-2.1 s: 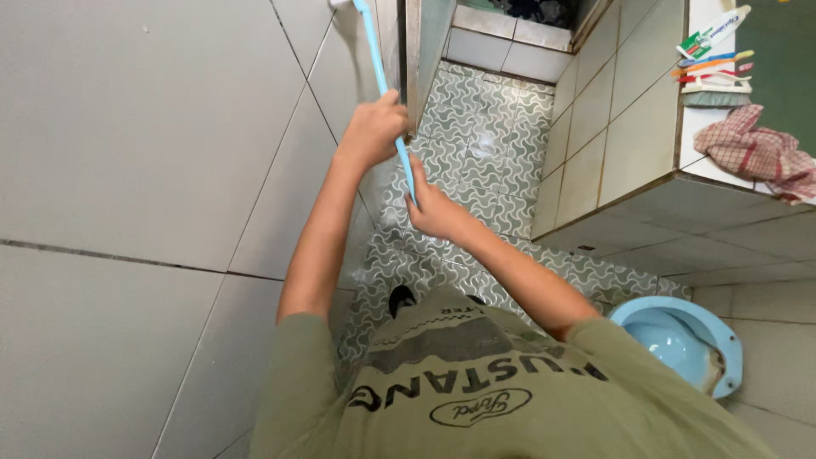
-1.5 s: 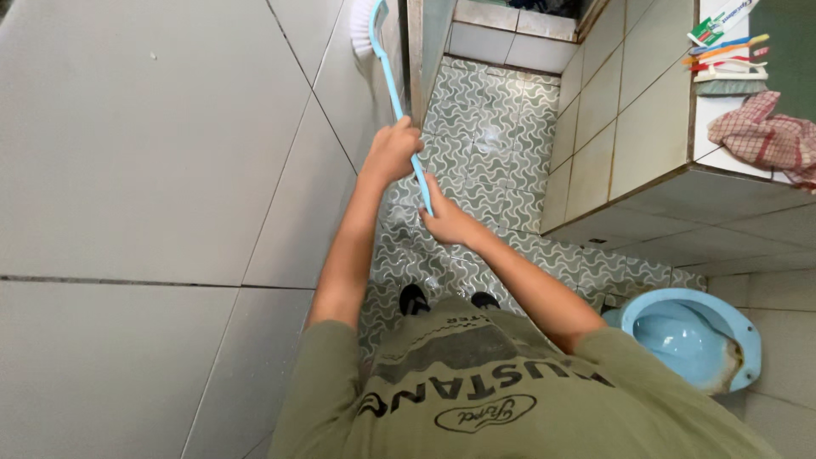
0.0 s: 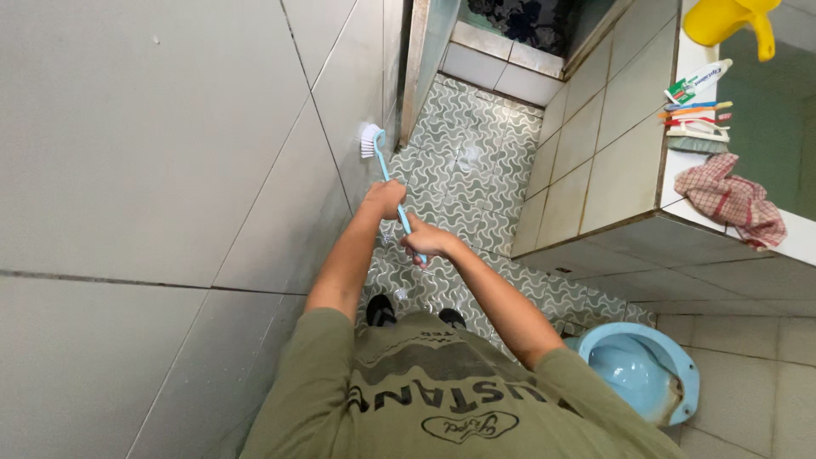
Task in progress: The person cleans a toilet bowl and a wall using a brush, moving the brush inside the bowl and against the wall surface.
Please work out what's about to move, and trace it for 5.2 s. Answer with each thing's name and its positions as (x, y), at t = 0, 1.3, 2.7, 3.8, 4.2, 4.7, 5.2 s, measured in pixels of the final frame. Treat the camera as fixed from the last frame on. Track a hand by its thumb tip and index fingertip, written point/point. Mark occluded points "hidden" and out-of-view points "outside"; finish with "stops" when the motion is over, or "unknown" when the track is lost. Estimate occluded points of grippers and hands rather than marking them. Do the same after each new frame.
light blue long-handled scrub brush: (394, 194) (388, 143) outside outside outside outside outside
left hand: (400, 218)/(396, 205) (402, 179)/(402, 181) (815, 332)/outside outside outside outside outside
right hand: (401, 243)/(399, 221) (411, 239)/(420, 199) outside outside outside outside (812, 391)/outside

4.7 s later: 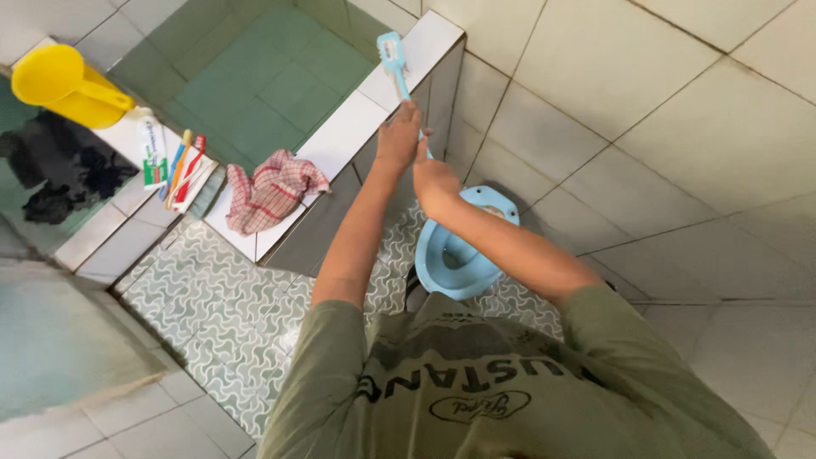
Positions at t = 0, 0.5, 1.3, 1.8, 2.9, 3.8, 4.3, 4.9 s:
light blue long-handled scrub brush: (408, 102) (412, 140) (407, 148) (414, 142) (396, 1) (463, 15) outside outside
left hand: (426, 131)/(414, 103) (434, 170)/(422, 153) (430, 174)/(416, 162) (431, 164)/(425, 150) (405, 39)/(409, 8) (469, 20)/(440, 3) (446, 0)/outside outside
right hand: (422, 163)/(427, 132) (449, 214)/(442, 176) (443, 210)/(437, 176) (445, 204)/(441, 168) (410, 112)/(420, 72) (491, 50)/(492, 34) (465, 30)/(463, 10) (441, 47)/(441, 22)

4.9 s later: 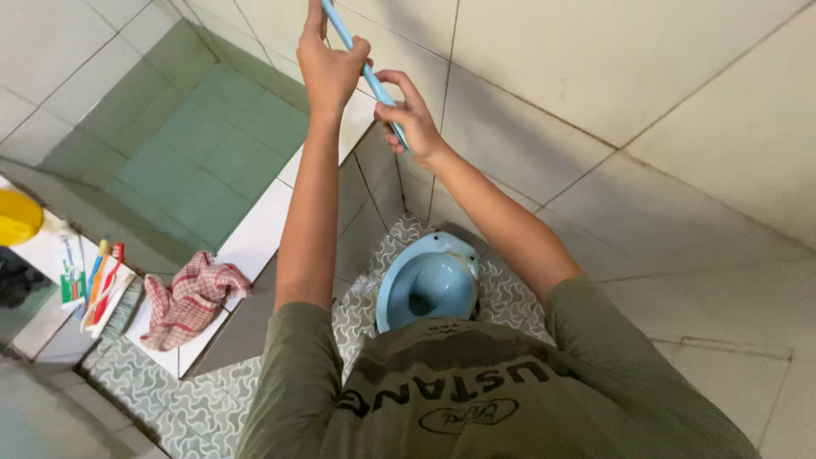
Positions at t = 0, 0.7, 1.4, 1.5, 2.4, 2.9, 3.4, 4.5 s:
light blue long-handled scrub brush: (347, 41) (371, 78) (411, 81) (405, 66) (316, 97) (284, 79) (248, 32) (297, 48)
left hand: (356, 39)/outside (385, 81)/(353, 25) (422, 84)/(396, 53) (420, 72)/(394, 48) (332, 101)/(326, 95) (301, 85)/(274, 63) (275, 55)/(232, 7) (314, 56)/(299, 29)
right hand: (380, 110)/(378, 83) (382, 152)/(386, 132) (433, 140)/(427, 127) (428, 120)/(421, 115) (332, 130)/(342, 130) (305, 122)/(307, 115) (287, 115)/(291, 94) (318, 120)/(321, 104)

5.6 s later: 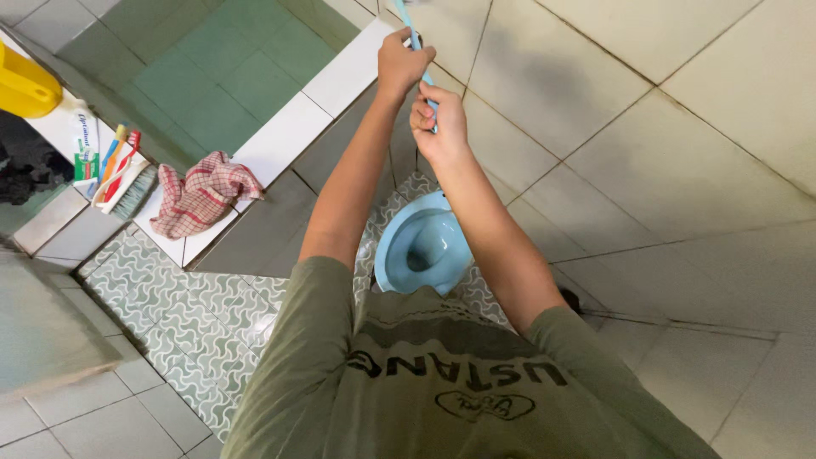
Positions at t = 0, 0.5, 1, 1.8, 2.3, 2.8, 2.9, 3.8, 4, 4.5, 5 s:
light blue long-handled scrub brush: (416, 46) (406, 83) (383, 120) (343, 175) (363, 128) (395, 120) (389, 120) (347, 174) (327, 165) (365, 128) (393, 101)
left hand: (431, 53)/(407, 31) (400, 102)/(403, 66) (393, 130)/(386, 116) (370, 176)/(363, 183) (388, 150)/(379, 150) (417, 126)/(405, 135) (413, 135)/(400, 145) (370, 174)/(362, 187) (353, 166)/(345, 180) (383, 125)/(378, 141) (418, 113)/(406, 124)
right hand: (426, 87)/(429, 97) (439, 116)/(413, 110) (426, 178)/(418, 148) (393, 219)/(385, 196) (414, 184)/(409, 161) (435, 177)/(433, 154) (429, 186)/(429, 156) (405, 236)/(391, 205) (380, 217)/(368, 186) (402, 180)/(397, 151) (426, 160)/(426, 133)

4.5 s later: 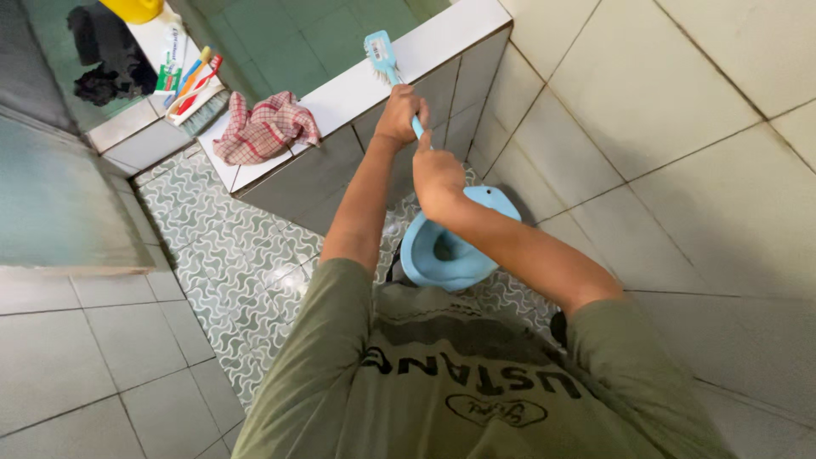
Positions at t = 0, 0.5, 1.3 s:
light blue long-handled scrub brush: (405, 102) (439, 83) (403, 103)
left hand: (424, 104)/(416, 118) (461, 100)/(448, 109) (426, 113)/(415, 124)
right hand: (429, 159)/(431, 130) (458, 146)/(464, 120) (425, 170)/(428, 136)

